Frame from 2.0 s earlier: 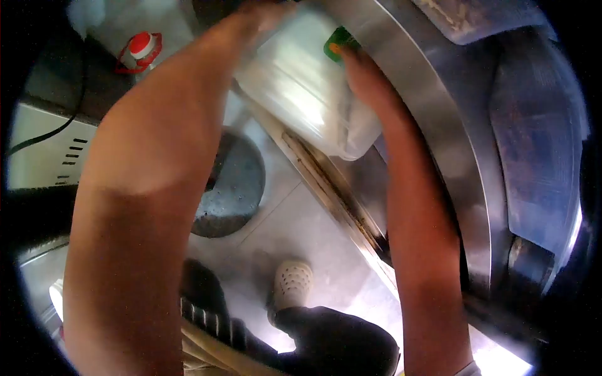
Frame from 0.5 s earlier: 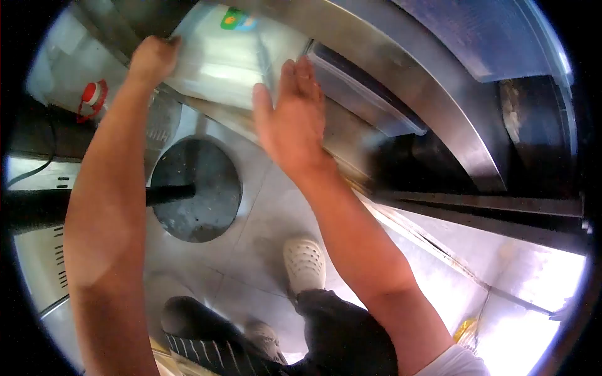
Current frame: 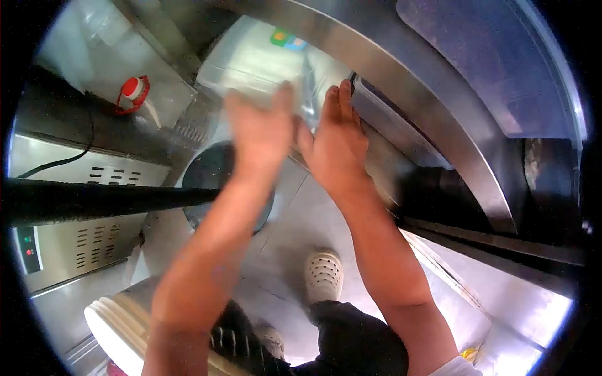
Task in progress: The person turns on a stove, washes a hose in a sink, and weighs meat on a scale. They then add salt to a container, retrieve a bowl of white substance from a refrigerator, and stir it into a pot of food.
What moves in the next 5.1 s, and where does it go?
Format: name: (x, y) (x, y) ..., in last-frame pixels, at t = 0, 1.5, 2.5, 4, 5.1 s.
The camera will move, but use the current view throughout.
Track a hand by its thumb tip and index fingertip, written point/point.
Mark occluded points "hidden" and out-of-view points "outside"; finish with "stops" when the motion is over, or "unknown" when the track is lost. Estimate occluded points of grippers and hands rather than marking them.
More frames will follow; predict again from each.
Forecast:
left hand: (278, 81)/(226, 81) outside unknown
right hand: (303, 121)/(336, 90) outside unknown

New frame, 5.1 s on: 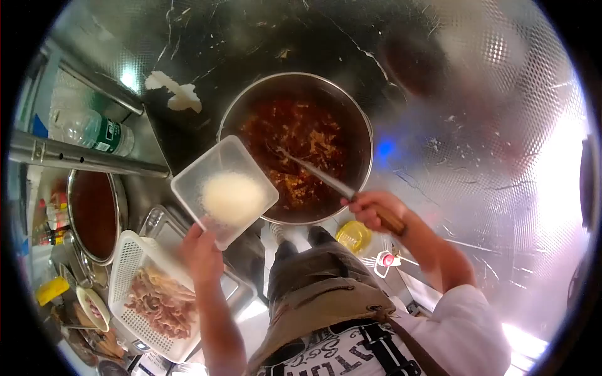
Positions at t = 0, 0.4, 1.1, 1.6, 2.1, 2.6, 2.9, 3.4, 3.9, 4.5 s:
clear rectangular plastic container: (225, 192) (256, 157) (296, 139) (285, 160) (290, 154) (272, 147) (226, 186) (206, 263) (209, 284) (195, 301)
metal ladle with wooden handle: (331, 182) (416, 175) (450, 180) (413, 185) (416, 182) (417, 182) (383, 195) (332, 176) (314, 148) (322, 131)
left hand: (209, 231)/(212, 217) (253, 181)/(249, 176) (293, 180)/(295, 166) (281, 200)/(281, 187) (281, 193)/(283, 181) (269, 192)/(264, 179) (249, 226)/(240, 226) (236, 294)/(229, 290) (244, 316)/(227, 310) (227, 331)/(213, 325)
right hand: (360, 201)/(347, 206) (412, 217)/(391, 220) (401, 202)/(398, 204) (356, 197)/(366, 203) (365, 190)/(370, 195) (396, 195)/(388, 199) (391, 216)/(392, 214) (362, 186)/(356, 184) (354, 143)/(359, 134) (376, 125)/(362, 118)

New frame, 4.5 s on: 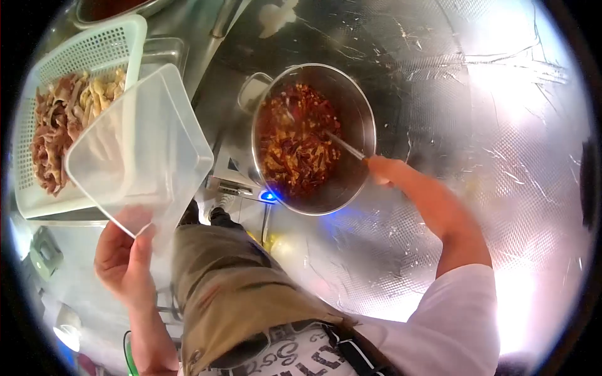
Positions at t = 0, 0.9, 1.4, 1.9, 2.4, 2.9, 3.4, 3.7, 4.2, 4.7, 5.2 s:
clear rectangular plastic container: (141, 155) (114, 148) (144, 123) (151, 123) (121, 161) (126, 153) (128, 133) (143, 116) (245, 104) (205, 95) (242, 90)
metal ladle with wooden handle: (350, 149) (291, 188) (328, 113) (333, 134) (341, 120) (334, 177) (285, 165) (306, 115) (353, 158) (340, 197) (342, 204)
left hand: (142, 234)/(126, 209) (113, 238)/(100, 208) (149, 229)/(118, 194) (154, 230)/(117, 189) (121, 248)/(103, 219) (113, 232)/(100, 206) (92, 223)/(83, 194) (97, 208)/(83, 174) (210, 219)/(152, 141) (157, 273)/(117, 184) (152, 222)/(142, 144)
right hand: (381, 182)/(373, 170) (305, 187)/(308, 191) (370, 106)/(365, 101) (373, 139)/(343, 136) (376, 128)/(377, 122) (366, 208)/(366, 204) (306, 164)/(311, 167) (343, 105)/(334, 111) (378, 184)/(363, 173) (341, 236)/(339, 231) (353, 268)/(353, 261)

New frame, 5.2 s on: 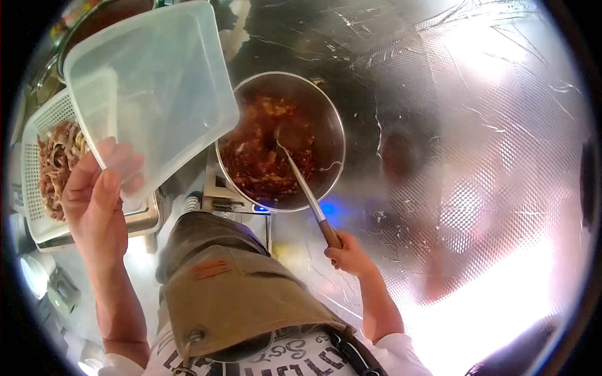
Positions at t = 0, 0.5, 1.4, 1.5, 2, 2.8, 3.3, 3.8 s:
clear rectangular plastic container: (150, 102) (147, 99) (128, 135) (140, 132) (189, 113) (186, 125) (207, 118) (193, 132)
metal ladle with wooden handle: (307, 191) (301, 193) (320, 199) (328, 201) (325, 230) (340, 203) (320, 204) (328, 211)
left hand: (105, 175)/(107, 142) (102, 167)/(106, 136) (102, 211)/(98, 178) (108, 210)/(105, 176) (140, 185)/(137, 155) (143, 197)/(138, 169) (157, 184)/(157, 160) (149, 197)/(147, 172)
right hand: (328, 253)/(330, 247) (347, 251)/(338, 227) (374, 252)/(356, 239) (377, 265)/(359, 249) (347, 284)/(338, 269) (349, 248)/(339, 234) (322, 256)/(320, 235) (331, 270)/(330, 245)

